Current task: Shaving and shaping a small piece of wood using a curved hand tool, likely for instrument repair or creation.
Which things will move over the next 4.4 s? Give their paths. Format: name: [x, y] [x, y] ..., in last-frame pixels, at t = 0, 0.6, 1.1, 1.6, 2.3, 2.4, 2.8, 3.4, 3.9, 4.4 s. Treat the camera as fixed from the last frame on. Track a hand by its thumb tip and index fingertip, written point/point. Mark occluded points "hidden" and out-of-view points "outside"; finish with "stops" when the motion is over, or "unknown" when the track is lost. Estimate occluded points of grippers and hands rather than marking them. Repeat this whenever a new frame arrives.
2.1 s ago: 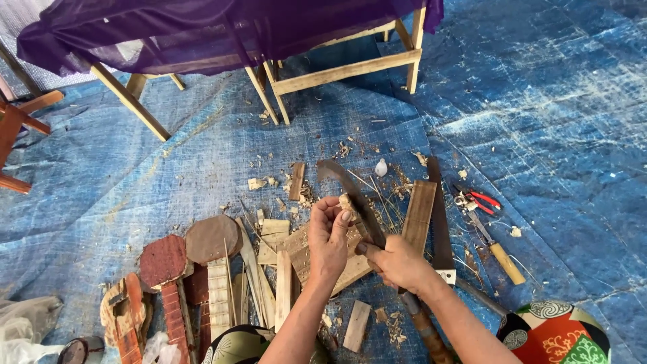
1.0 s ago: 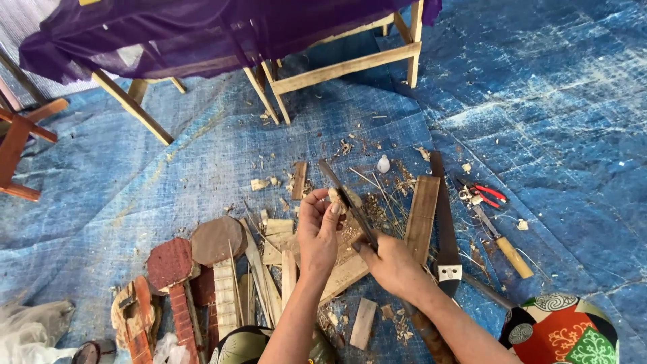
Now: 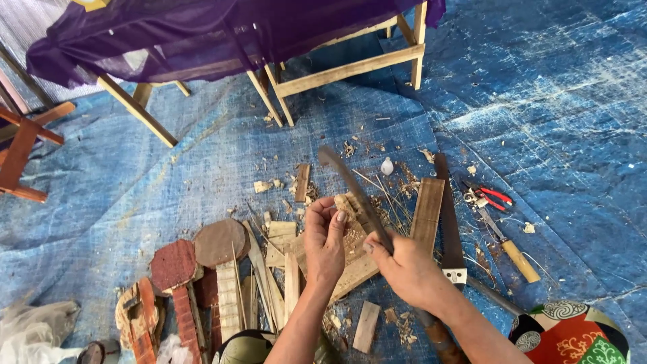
curved billhook knife: [382, 233] [373, 232] [371, 234] [372, 233] [371, 236] [370, 237] [370, 238] [367, 241] [358, 242] [362, 237]
long carved wood piece: [347, 205] [346, 207] [343, 208] [343, 207] [342, 207] [343, 208] [341, 210] [341, 212] [341, 211] [331, 210]
left hand: [342, 214]/[335, 201] [345, 217]/[338, 204] [341, 212]/[335, 202] [343, 215]/[336, 203] [342, 217]/[336, 204] [340, 217]/[335, 204] [336, 216]/[329, 204] [336, 219]/[333, 210] [335, 223]/[329, 211] [323, 220]/[317, 207]
right hand: [374, 250]/[366, 252] [364, 248]/[373, 263] [368, 245]/[364, 262] [366, 250]/[368, 257] [365, 252]/[365, 258] [364, 251]/[365, 259] [367, 248]/[366, 252] [366, 256]/[364, 258] [359, 259]/[357, 258] [357, 253]/[358, 259]

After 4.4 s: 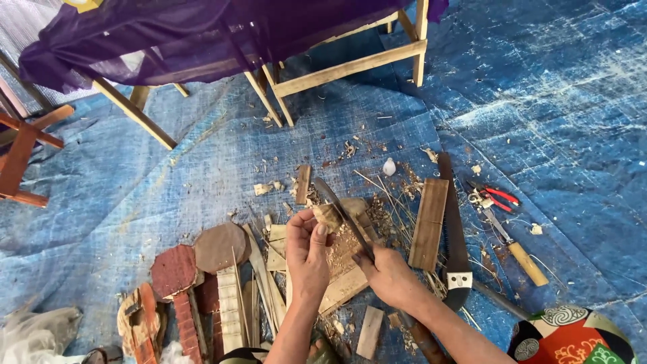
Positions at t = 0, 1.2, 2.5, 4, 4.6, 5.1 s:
curved billhook knife: [363, 243] [361, 240] [438, 250] [396, 251] [390, 254] [385, 249]
long carved wood piece: [331, 215] [332, 217] [359, 208] [383, 241] [379, 241] [373, 239]
left hand: [322, 226]/[316, 213] [321, 229]/[319, 217] [356, 211]/[361, 200] [377, 237]/[385, 228] [373, 236]/[382, 229] [369, 238]/[375, 224]
right hand: [357, 259]/[359, 265] [358, 255]/[361, 258] [454, 249]/[427, 271] [406, 263]/[387, 250] [397, 266]/[382, 242] [392, 263]/[378, 237]

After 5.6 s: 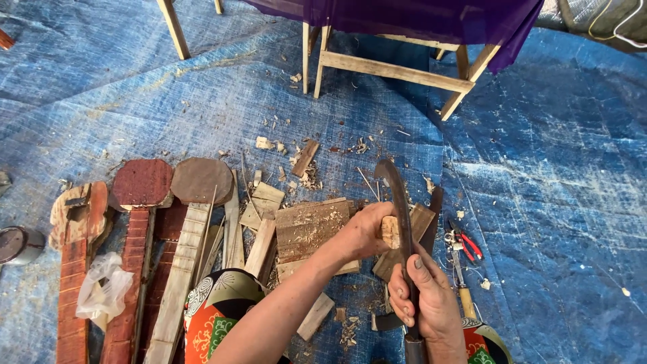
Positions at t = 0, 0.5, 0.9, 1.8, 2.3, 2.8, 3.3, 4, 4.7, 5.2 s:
curved billhook knife: [406, 243] [406, 236] [414, 235] [421, 239] [417, 234] [421, 236] [423, 234] [424, 239] [420, 238] [427, 235]
long carved wood piece: [389, 231] [390, 223] [396, 221] [401, 226] [398, 219] [400, 223] [401, 221] [403, 226] [400, 225] [407, 226]
left hand: [397, 246]/[397, 226] [401, 235]/[394, 223] [404, 233]/[400, 220] [409, 235]/[407, 224] [407, 230]/[404, 220] [413, 235]/[406, 224] [416, 228]/[406, 223] [412, 239]/[411, 227] [406, 237]/[409, 226] [416, 238]/[412, 226]
right hand: [415, 257]/[399, 232] [413, 249]/[400, 224] [423, 248]/[406, 221] [426, 252]/[408, 222] [426, 242]/[403, 223] [426, 248]/[409, 223] [421, 244]/[409, 213] [437, 253]/[413, 226] [427, 248]/[410, 221] [438, 250]/[415, 225]

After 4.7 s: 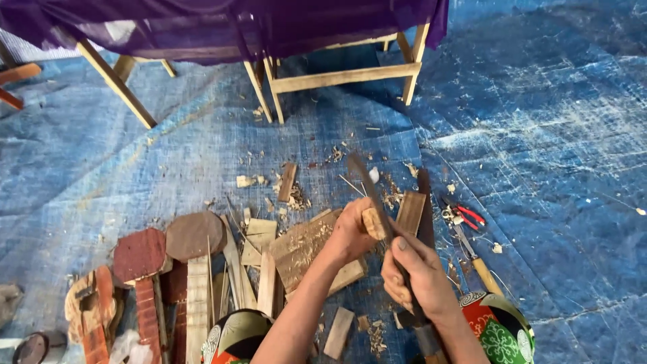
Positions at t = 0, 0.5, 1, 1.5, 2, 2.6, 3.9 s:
curved billhook knife: [389, 233] [394, 228] [389, 229] [391, 230] [390, 229] [437, 224] [486, 224]
long carved wood piece: [373, 223] [380, 222] [374, 220] [375, 220] [376, 218] [379, 229] [420, 210]
wide wooden block: [310, 252] [310, 252] [310, 252] [310, 252] [310, 252] [304, 267] [320, 243]
left hand: [383, 233]/[381, 222] [393, 231]/[384, 222] [386, 221]/[382, 221] [387, 231]/[383, 220] [375, 238]/[367, 190] [328, 281]/[317, 276] [295, 266]/[284, 267]
right hand: [397, 241]/[377, 218] [406, 240]/[381, 222] [397, 239]/[380, 214] [400, 240]/[383, 212] [404, 240]/[398, 261] [453, 227]/[448, 265] [506, 214]/[483, 261]

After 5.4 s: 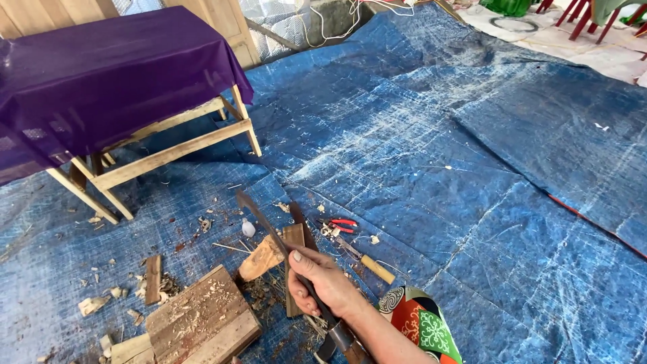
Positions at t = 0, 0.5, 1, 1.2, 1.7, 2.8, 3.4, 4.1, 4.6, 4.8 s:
curved billhook knife: [284, 251] [275, 272] [252, 272] [238, 263] [248, 253] [276, 287] [263, 275] [259, 265] [264, 273] [264, 280]
long carved wood piece: [261, 260] [256, 268] [233, 267] [230, 263] [240, 264] [269, 278] [258, 276] [255, 272] [258, 271] [260, 276]
right hand: [293, 255]/[274, 242] [275, 269]/[255, 250] [256, 274]/[231, 261] [255, 270]/[226, 264] [270, 267]/[242, 262] [274, 310]/[257, 275] [264, 305]/[250, 261] [262, 296]/[246, 261] [258, 306]/[246, 265] [262, 308]/[247, 269]

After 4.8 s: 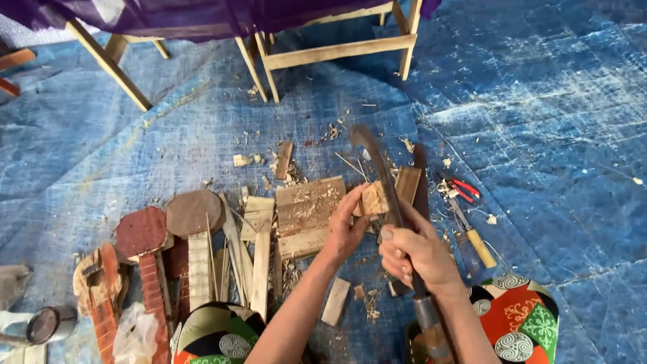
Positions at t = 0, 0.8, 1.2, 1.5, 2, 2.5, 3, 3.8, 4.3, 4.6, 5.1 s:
curved billhook knife: [394, 210] [400, 196] [401, 209] [395, 201] [396, 202] [405, 205] [381, 210] [383, 204] [382, 196] [385, 191] [387, 191]
long carved wood piece: [373, 199] [378, 186] [380, 199] [375, 191] [375, 192] [379, 195] [356, 199] [355, 195] [357, 193] [360, 191] [354, 183]
left hand: [371, 211]/[365, 180] [368, 206]/[370, 174] [367, 216]/[371, 182] [366, 213]/[367, 182] [374, 206]/[366, 176] [376, 211]/[363, 176] [353, 214]/[356, 180] [349, 212]/[349, 182] [364, 210]/[353, 179] [361, 208]/[356, 178] [354, 206]/[353, 174]
right hand: [385, 234]/[380, 192] [391, 220]/[380, 178] [392, 230]/[383, 188] [389, 229]/[381, 181] [386, 224]/[381, 186] [394, 224]/[393, 185] [369, 230]/[371, 182] [369, 224]/[369, 180] [374, 215]/[372, 177] [375, 213]/[373, 173] [374, 206]/[371, 167]

